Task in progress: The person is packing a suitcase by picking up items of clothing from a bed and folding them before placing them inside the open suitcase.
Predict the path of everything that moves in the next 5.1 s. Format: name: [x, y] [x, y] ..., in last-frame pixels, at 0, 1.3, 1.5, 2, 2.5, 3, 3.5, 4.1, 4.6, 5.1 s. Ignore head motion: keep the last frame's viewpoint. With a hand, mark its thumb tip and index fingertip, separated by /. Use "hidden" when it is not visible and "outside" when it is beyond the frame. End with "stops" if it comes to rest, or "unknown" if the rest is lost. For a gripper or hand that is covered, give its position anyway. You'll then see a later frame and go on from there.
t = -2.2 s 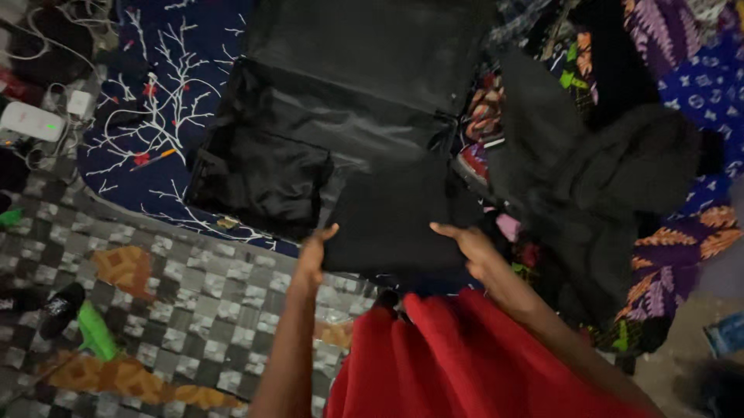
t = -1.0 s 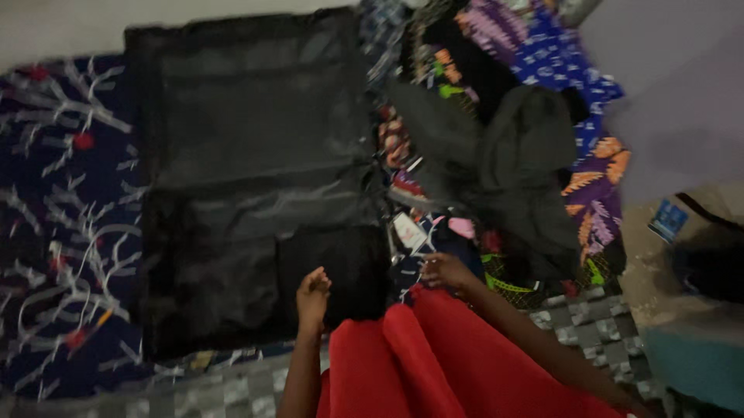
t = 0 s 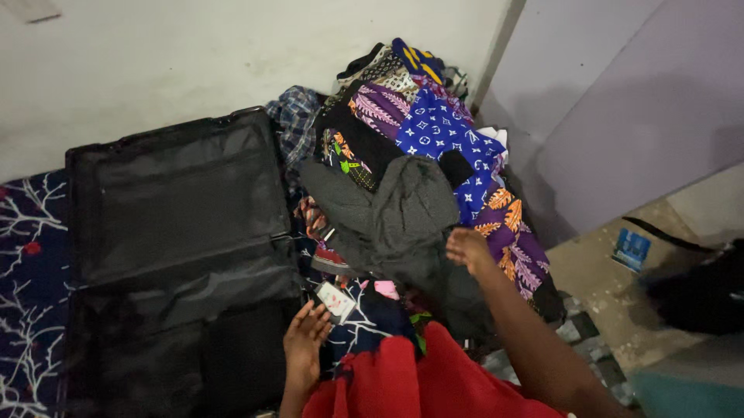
grey football hoodie: [401, 226] [418, 191] [395, 159] [416, 110] [428, 100] [405, 86] [426, 147] outside [400, 192] [397, 198]
left hand: [309, 313]/[313, 303] [436, 259]/[388, 248] [427, 230]/[383, 218] [390, 195]/[328, 174] [318, 160]/[322, 146] [254, 51]/[265, 30] [263, 102]/[263, 72] [240, 8]/outside [327, 250]/[332, 231] [384, 258]/[370, 248]
right hand: [451, 232]/[449, 230] [434, 147]/[422, 130] [429, 96]/[415, 77] outside outside outside outside outside [473, 306]/[472, 307] [429, 329]/[423, 310]

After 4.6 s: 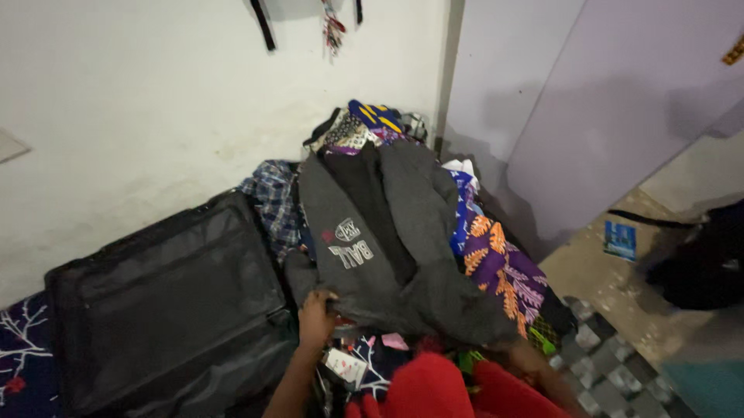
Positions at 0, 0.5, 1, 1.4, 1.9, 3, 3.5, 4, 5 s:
grey football hoodie: [389, 244] [388, 250] [389, 250] [398, 247] [409, 237] [423, 221] [423, 215] [405, 228] [412, 231]
left hand: [333, 318]/[333, 298] [389, 313]/[373, 305] [406, 363]/[391, 356] [403, 386]/[398, 389] [405, 361]/[396, 362] [405, 372]/[399, 370] [422, 377]/[414, 379] [424, 381]/[414, 377] [402, 386]/[396, 388]
right hand: [485, 340]/[485, 340] [450, 374]/[438, 355] [467, 383]/[460, 386] [453, 260]/[444, 258] [439, 187]/[450, 179] [512, 201]/[508, 203] [500, 143]/[510, 139] [414, 212]/[407, 186] [518, 261]/[519, 224]

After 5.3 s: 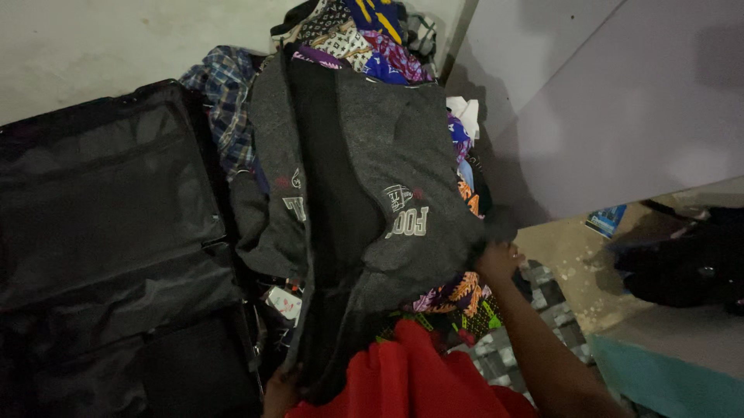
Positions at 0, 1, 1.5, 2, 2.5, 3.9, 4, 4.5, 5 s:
grey football hoodie: [355, 197] [349, 195] [346, 191] [352, 191] [343, 203] [340, 194] [338, 190] [347, 186] [357, 184]
left hand: [310, 368]/[301, 351] [348, 351]/[339, 333] [408, 352]/[405, 332] [341, 356]/[336, 341] [283, 259]/[273, 245] [268, 283]/[266, 274] [268, 284]/[265, 275] [328, 271]/[312, 267] [346, 241]/[327, 237]
right hand: [473, 258]/[485, 243] [436, 106]/[457, 101] [308, 150]/[306, 137] [323, 148]/[319, 141] [341, 164]/[335, 156] [324, 113]/[336, 102] [330, 123]/[345, 103] [360, 229]/[374, 227] [362, 237]/[365, 226]

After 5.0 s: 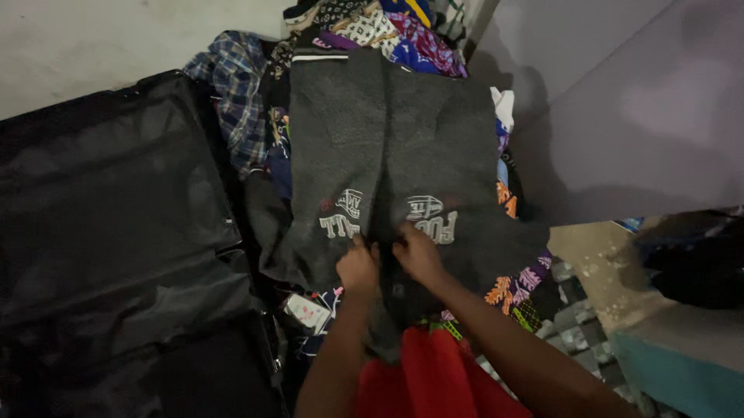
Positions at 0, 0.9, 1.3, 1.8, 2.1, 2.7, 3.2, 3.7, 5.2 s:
grey football hoodie: [389, 186] [371, 188] [388, 200] [373, 211] [375, 210] [383, 256] [398, 272] [419, 292] [397, 215]
left hand: [377, 247]/[356, 242] [358, 302]/[357, 293] [390, 282]/[392, 273] [411, 269]/[406, 244] [409, 276]/[411, 254] [511, 327]/[464, 254] [412, 281]/[416, 235] [460, 280]/[468, 244] [415, 178]/[393, 180]
right hand: [397, 245]/[400, 232] [525, 232]/[510, 228] [530, 250]/[551, 240] [434, 314]/[430, 294] [520, 265]/[496, 254] [509, 324]/[504, 287] [543, 308]/[542, 274] [544, 302]/[576, 216] [498, 255]/[496, 228]

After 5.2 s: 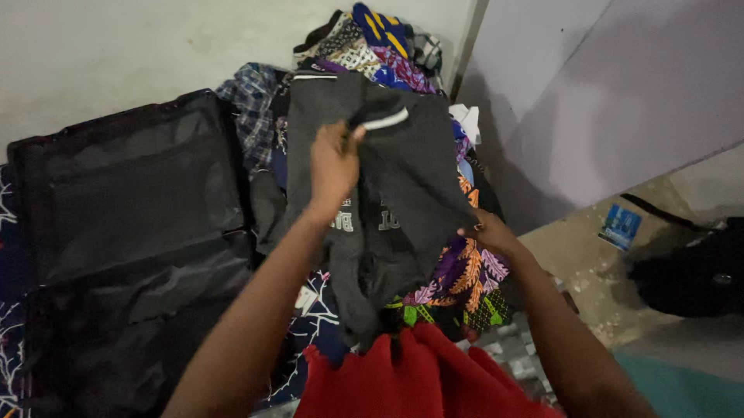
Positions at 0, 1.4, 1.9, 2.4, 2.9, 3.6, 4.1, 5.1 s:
grey football hoodie: [372, 192] [362, 183] [377, 178] [368, 192] [364, 191] [363, 192] [353, 202] [343, 235]
left hand: [363, 130]/[350, 135] [324, 238]/[307, 223] [285, 245]/[280, 249] [267, 231]/[278, 228] [300, 259]/[286, 247] [278, 281]/[289, 273] [219, 244]/[230, 241] [171, 238]/[159, 208]
right hand: [460, 231]/[460, 209] [400, 268]/[406, 239] [373, 271]/[371, 250] [364, 300]/[359, 273] [289, 248]/[287, 236] [280, 247]/[284, 240] [318, 307]/[315, 301] [183, 230]/[204, 204]

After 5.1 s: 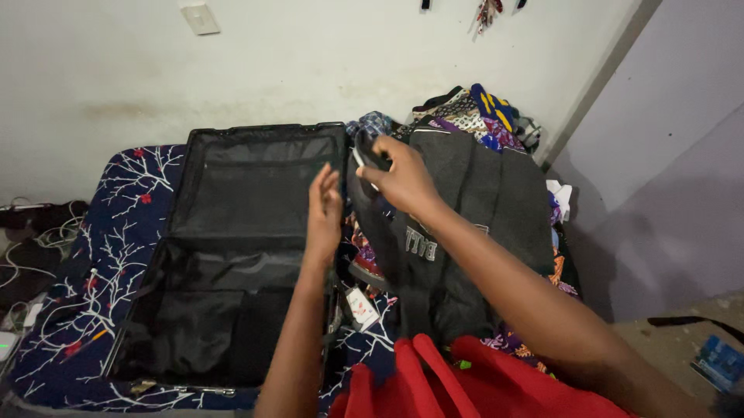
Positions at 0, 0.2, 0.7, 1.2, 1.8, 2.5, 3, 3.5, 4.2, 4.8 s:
left hand: [334, 188]/[328, 168] [378, 237]/[338, 203] [349, 234]/[342, 221] [377, 266]/[369, 266] [398, 253]/[389, 246] [397, 294]/[400, 292] [387, 279]/[386, 270] [400, 284]/[380, 268] [418, 325]/[417, 335] [436, 250]/[438, 249]
right hand: [360, 174]/[378, 161] [354, 170]/[374, 160] [381, 171]/[386, 160] [405, 164]/[407, 154] [422, 143]/[429, 133] [486, 121]/[489, 112] [476, 111]/[480, 92] [511, 289]/[510, 290] [476, 363]/[471, 359] [477, 336]/[472, 336]

